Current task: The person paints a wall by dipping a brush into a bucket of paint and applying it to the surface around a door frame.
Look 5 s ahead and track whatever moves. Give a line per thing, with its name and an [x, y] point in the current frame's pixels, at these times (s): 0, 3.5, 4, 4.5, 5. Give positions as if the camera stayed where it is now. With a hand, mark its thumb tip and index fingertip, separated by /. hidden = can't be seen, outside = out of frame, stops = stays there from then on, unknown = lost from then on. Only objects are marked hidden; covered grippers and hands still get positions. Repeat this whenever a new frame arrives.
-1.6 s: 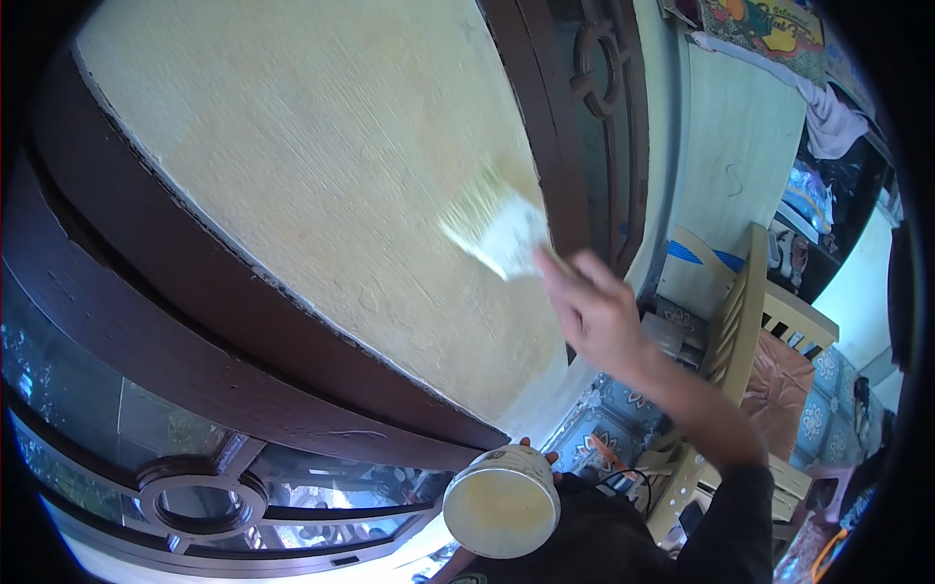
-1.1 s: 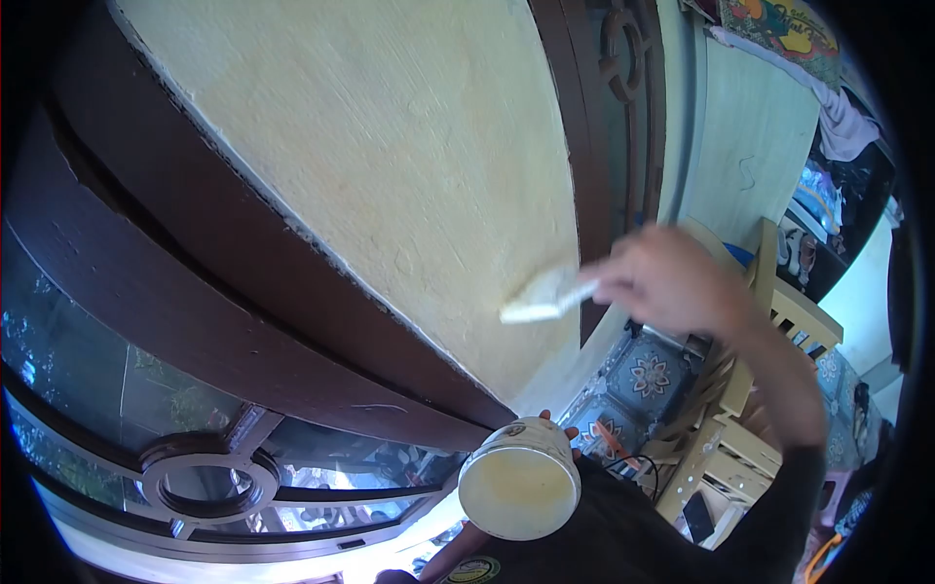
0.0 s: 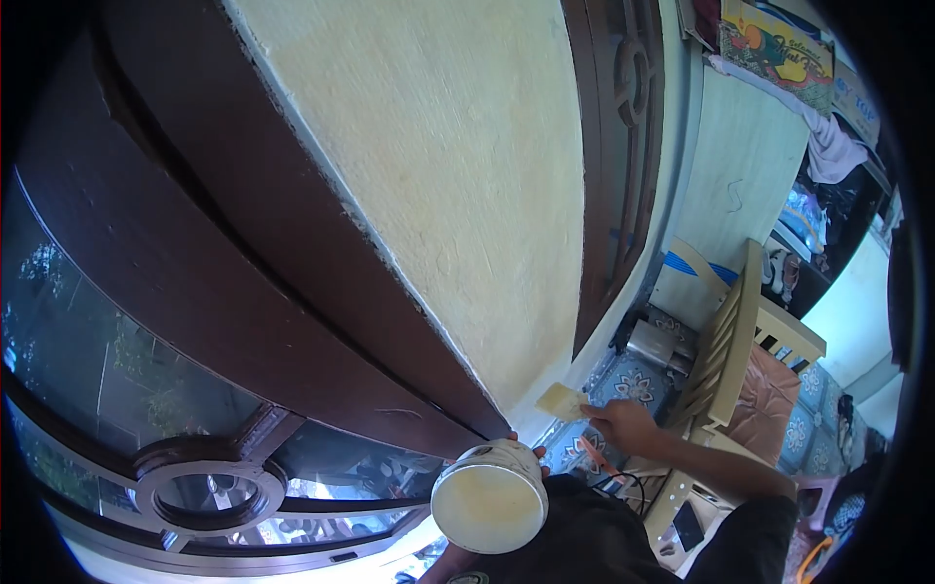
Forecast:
white paint bucket: [489, 498] [610, 413] [608, 420] [557, 406] [578, 390]
wide paintbrush with red-tipped handle: [573, 406] [661, 391] [691, 354] [719, 344] [722, 384]
left hand: [469, 456]/[514, 435] [566, 427]/[583, 400] [573, 426]/[588, 399] [502, 413]/[525, 386] [513, 410]/[518, 312]
right hand: [596, 418]/[584, 403] [712, 363]/[708, 369] [714, 377]/[702, 372] [745, 362]/[725, 351] [768, 417]/[766, 380]

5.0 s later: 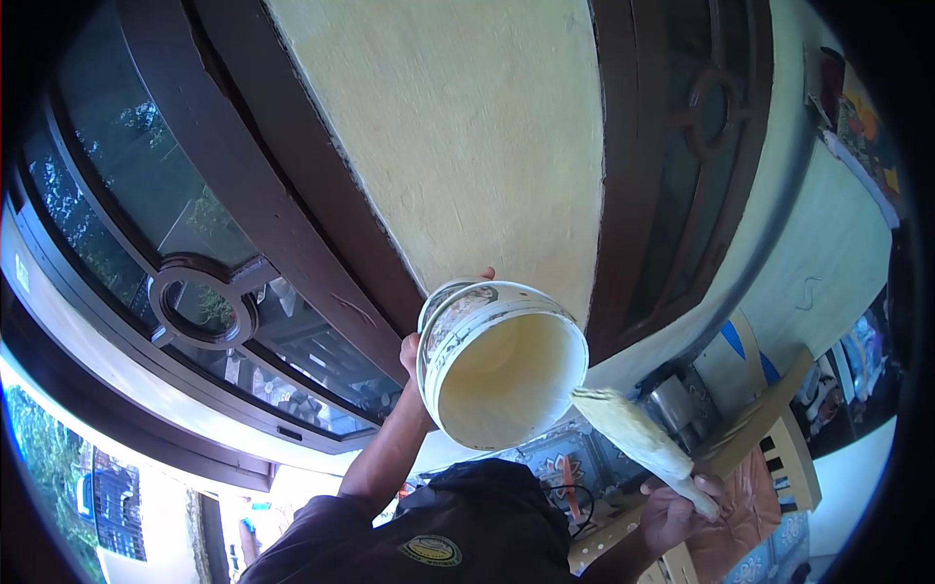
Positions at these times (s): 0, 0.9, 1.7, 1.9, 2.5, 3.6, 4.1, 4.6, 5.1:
white paint bucket: [501, 365] [483, 407] [509, 405] [507, 404] [513, 404] [508, 418] [513, 417] [517, 418] [514, 429]
wide paintbrush with red-tipped handle: [650, 450] [488, 401] [518, 396] [518, 398] [584, 390] [513, 409] [558, 411] [583, 420] [555, 423]
left hand: [421, 340]/[491, 276] [424, 369]/[481, 341] [450, 371]/[491, 371] [454, 366]/[491, 372] [455, 369]/[494, 371] [460, 372]/[517, 361] [454, 377]/[488, 387] [464, 381]/[501, 385] [463, 391]/[506, 393]
right hand: [674, 518]/[700, 478] [497, 450]/[494, 428] [533, 445]/[519, 424] [540, 451]/[522, 431] [641, 409]/[648, 395] [529, 456]/[524, 442] [590, 437]/[602, 426] [631, 444]/[636, 434] [550, 441]/[565, 430]

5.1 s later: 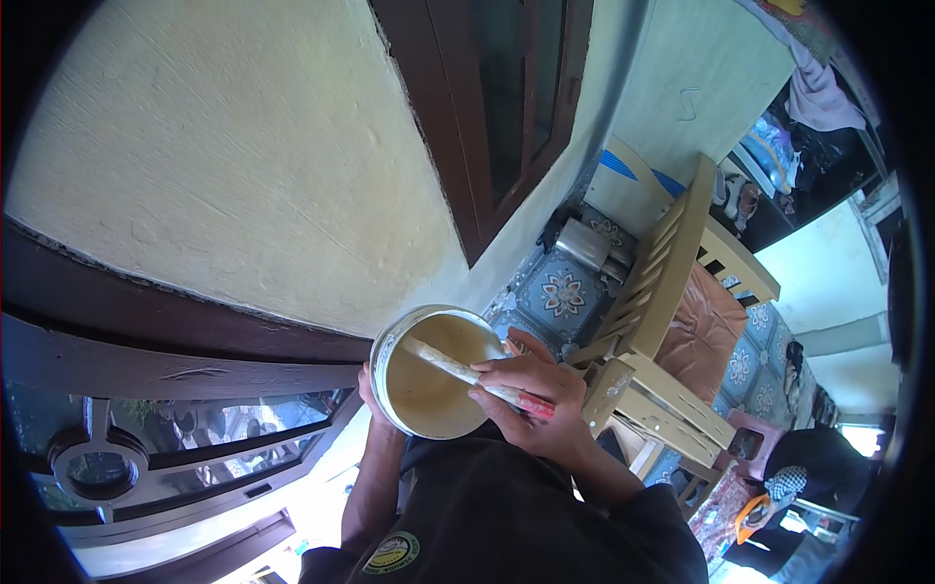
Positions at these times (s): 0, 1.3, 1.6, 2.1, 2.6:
white paint bucket: [435, 372] [456, 361] [440, 358] [434, 363] [411, 363]
wide paintbrush with red-tipped handle: [467, 375] [474, 372] [505, 349] [498, 331] [481, 325]
left hand: [361, 366]/[406, 340] [380, 353]/[427, 328] [374, 347]/[418, 324] [377, 357]/[415, 330] [357, 358]/[394, 327]
right hand: [474, 396]/[484, 379] [489, 386]/[496, 368] [575, 341]/[575, 325] [560, 337]/[537, 327] [526, 348]/[496, 326]

